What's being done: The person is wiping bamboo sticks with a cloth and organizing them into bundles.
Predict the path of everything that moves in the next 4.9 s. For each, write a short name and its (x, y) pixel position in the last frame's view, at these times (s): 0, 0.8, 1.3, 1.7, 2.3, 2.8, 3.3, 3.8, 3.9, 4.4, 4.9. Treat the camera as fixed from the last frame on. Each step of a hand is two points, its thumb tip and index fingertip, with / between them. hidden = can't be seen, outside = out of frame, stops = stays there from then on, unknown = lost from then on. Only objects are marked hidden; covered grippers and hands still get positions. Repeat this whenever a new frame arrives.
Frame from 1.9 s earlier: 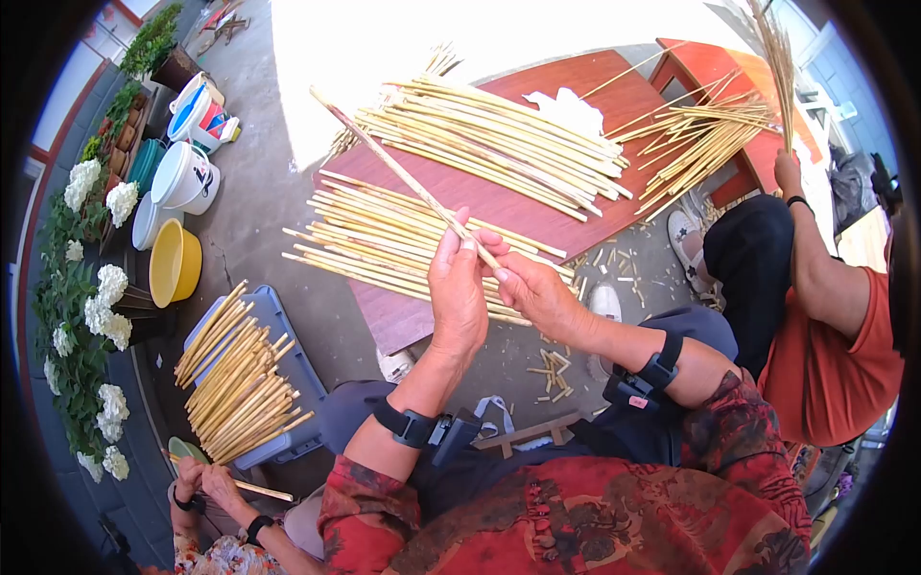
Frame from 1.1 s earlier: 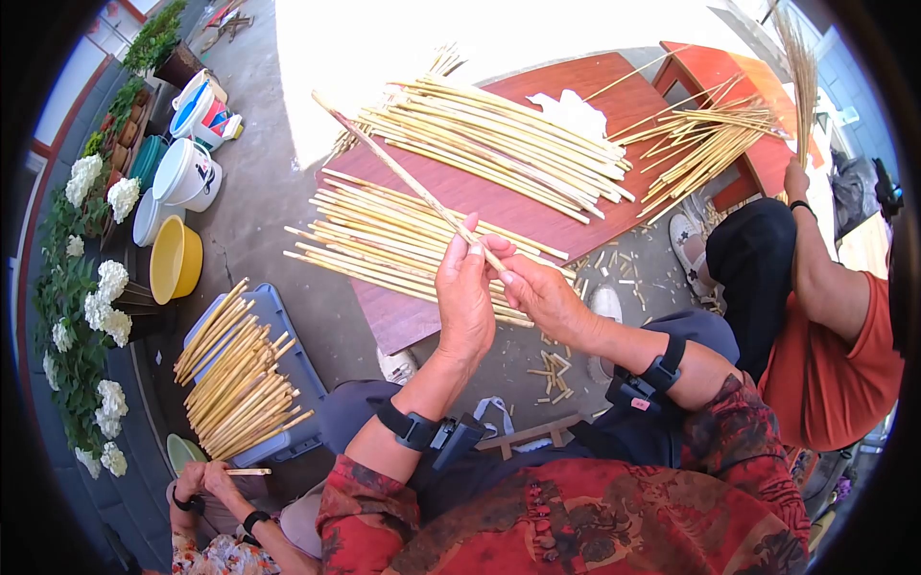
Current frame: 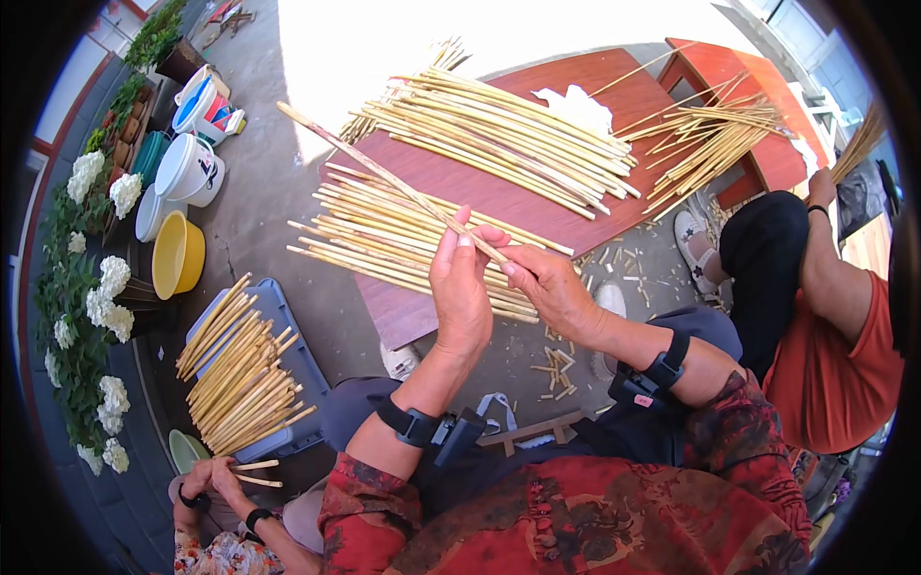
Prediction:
pale bamboo stick with reddish marks: (397, 183) (396, 197) (393, 196) (390, 199) (388, 203) (391, 205) (395, 210) (393, 216) (395, 227) (407, 245) (398, 251)
left hand: (463, 235)/(467, 210) (435, 222)/(439, 199) (443, 228)/(447, 203) (440, 230)/(446, 205) (449, 230)/(451, 205) (459, 235)/(460, 210) (418, 218)/(421, 197) (410, 224)/(421, 202) (372, 223)/(383, 200) (348, 234)/(358, 211) (319, 238)/(325, 214)
right hand: (506, 272)/(497, 255) (508, 280)/(503, 260) (508, 278)/(503, 257) (509, 278)/(503, 256) (516, 268)/(509, 244) (519, 271)/(509, 244) (523, 272)/(514, 248) (525, 272)/(516, 249) (529, 275)/(520, 253) (546, 279)/(537, 262) (541, 287)/(533, 270)

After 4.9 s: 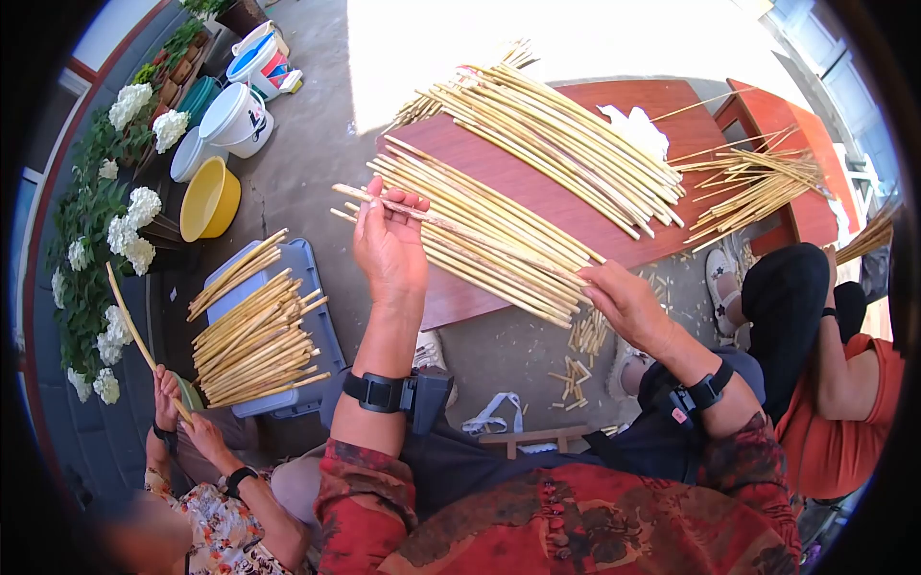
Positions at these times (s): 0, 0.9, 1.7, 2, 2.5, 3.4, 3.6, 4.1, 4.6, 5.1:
yellow bamboo stick: hidden hidden hidden hidden hidden (534, 158) (515, 144) (508, 159) (432, 149) (428, 235)
left hand: (381, 202)/(390, 181) (398, 202)/(409, 180) (396, 219)/(396, 205) (384, 221)/(391, 203) (360, 220)/(371, 202) (421, 187)/(431, 170) (420, 186)/(429, 170) (448, 185)/(457, 174) (531, 202)/(546, 197) (385, 175)/(408, 169)
right hand: (589, 291)/(585, 274) (579, 301)/(570, 311) (566, 270)/(562, 262) (539, 259)/(532, 251) (534, 269)/(529, 263) (614, 238)/(609, 229) (604, 218)/(600, 215) (598, 216)/(598, 212) (565, 252)/(555, 262) (568, 313)/(552, 330)

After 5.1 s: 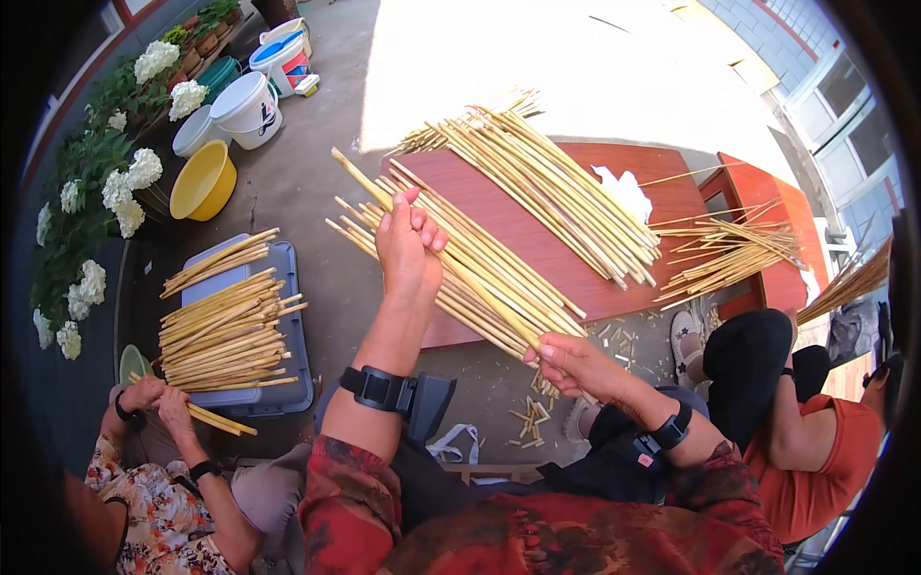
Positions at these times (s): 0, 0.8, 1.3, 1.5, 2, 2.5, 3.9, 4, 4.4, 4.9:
yellow bamboo stick: (443, 256) (428, 287) (459, 275) (472, 260) (522, 284) (524, 287) (518, 253) (529, 257) (539, 267) (548, 284)
left hand: (399, 196)/(419, 195) (380, 221)/(402, 216) (474, 260)/(494, 255) (471, 242)/(489, 242) (505, 267)/(517, 266) (508, 268)/(520, 267) (524, 251)/(532, 250) (534, 260)/(540, 257) (554, 322)/(550, 287) (565, 391)/(572, 387)
right hand: (545, 348)/(528, 363) (547, 361)/(539, 349) (598, 303)/(591, 279) (593, 333)/(579, 313) outside outside/(325, 572) (573, 320)/(571, 306) (581, 320)/(575, 304) (581, 324)/(574, 316) (573, 315)/(576, 308)

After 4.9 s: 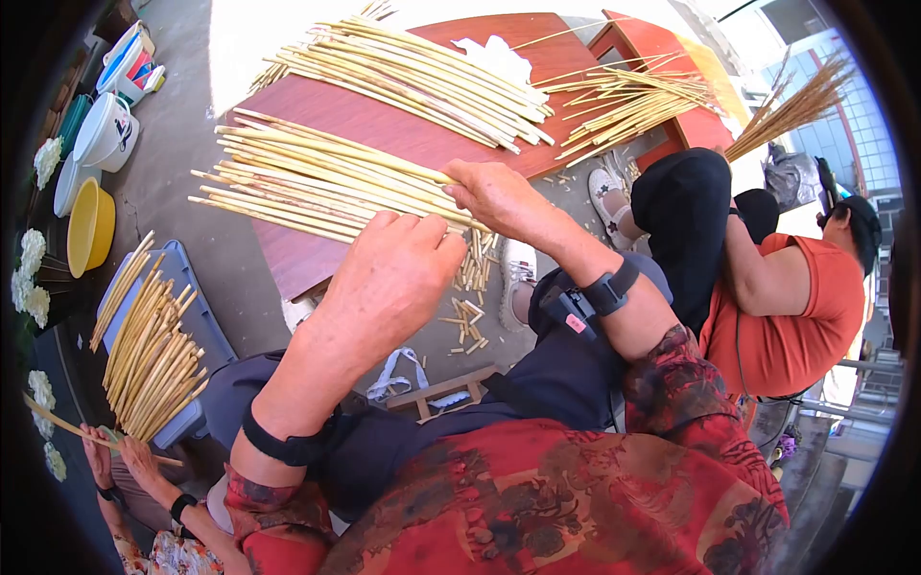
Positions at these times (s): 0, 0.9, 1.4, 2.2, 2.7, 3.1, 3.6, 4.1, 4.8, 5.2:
yellow bamboo stick: (345, 147) (338, 178) (342, 174) (339, 170) (351, 177) (343, 185) (351, 198) (321, 163) (327, 122) (309, 132)
left hand: (436, 281)/(442, 273) (737, 495)/(748, 485) (739, 494)/(749, 485) (533, 368)/(545, 358) (604, 417)/(631, 395) (584, 417)/(600, 389) (715, 447)/(736, 421) (474, 294)/(463, 268) (335, 114)/(355, 126) (338, 122)/(356, 131)
right hand: (438, 189)/(442, 181) (442, 201)/(432, 196) (435, 198)/(441, 191) (443, 199)/(448, 187) (447, 197)/(453, 189) (447, 200)/(451, 192) (456, 198)/(445, 195) (446, 214)/(446, 201) (508, 69)/(511, 64) (509, 68)/(514, 70)

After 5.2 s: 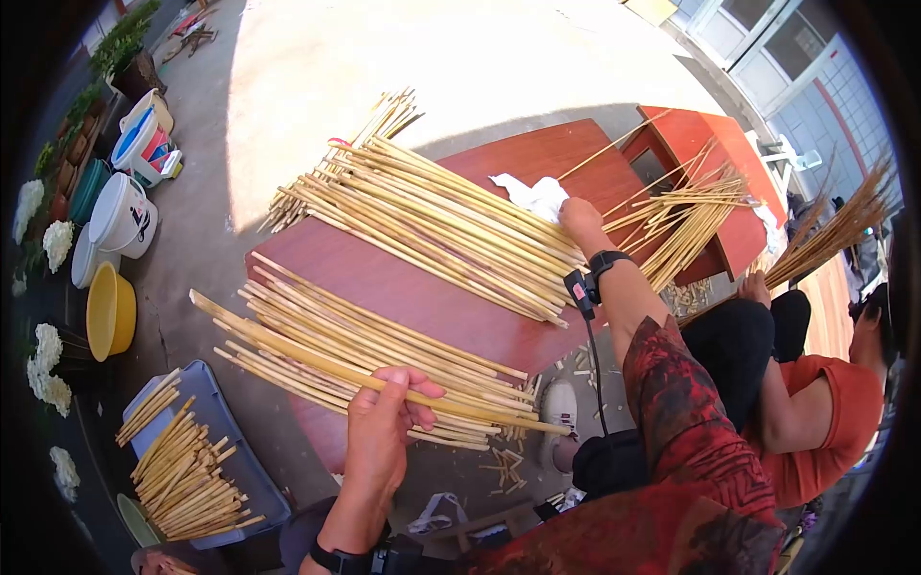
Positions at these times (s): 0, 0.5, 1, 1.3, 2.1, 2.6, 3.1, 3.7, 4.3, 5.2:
yellow bamboo stick: (367, 381) (343, 401) (312, 424) (392, 446) (415, 436) (424, 440) (434, 444) (427, 443) (392, 413) (340, 464)
white cloth: (534, 197) hidden (411, 551) outside outside outside outside outside (430, 540) (430, 524)
left hand: (399, 372)/(419, 378) (377, 390)/(399, 370) (407, 470)/(431, 446) (424, 447)/(451, 435) (447, 436)/(466, 426) (454, 442)/(469, 431) (461, 445)/(478, 436) (455, 445)/(473, 436) (435, 444)/(452, 439) (370, 463)/(391, 453)
right hand: (563, 212)/(567, 212) (621, 162)/(582, 156) unknown

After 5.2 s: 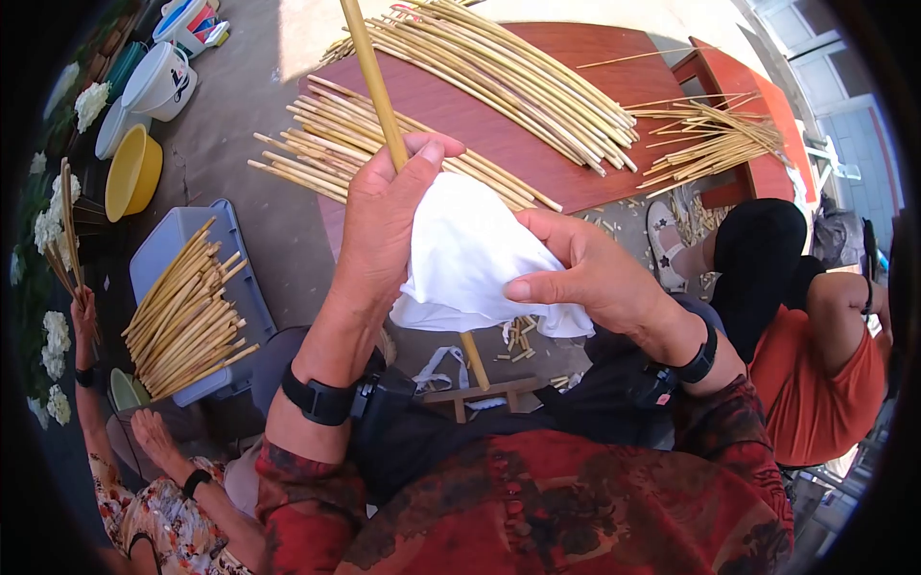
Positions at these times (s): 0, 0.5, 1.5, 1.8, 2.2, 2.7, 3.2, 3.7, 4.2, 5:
yellow bamboo stick: (397, 151) (400, 149) (469, 176) (468, 181) (466, 183) (450, 173) (412, 160) (408, 174) (412, 143) (431, 189)
white cloth: (475, 259) (489, 245) (581, 419) (558, 441) (578, 430) (593, 416) (488, 252) (504, 255) (525, 217) (659, 274)
left hand: (434, 145)/(455, 148) (446, 150)/(467, 157) (502, 184)/(517, 191) (500, 186)/(513, 196) (497, 184)/(513, 193) (478, 169)/(499, 180) (440, 164)/(477, 177) (467, 219)/(476, 179) (486, 209)/(491, 174) (479, 200)/(491, 183)
right hand: (512, 283)/(483, 246) (548, 252)/(513, 215) outside outside outside (574, 435)/(502, 406) (546, 228)/(501, 224) (564, 218)/(530, 221) (593, 193)/(569, 164) (706, 291)/(684, 252)

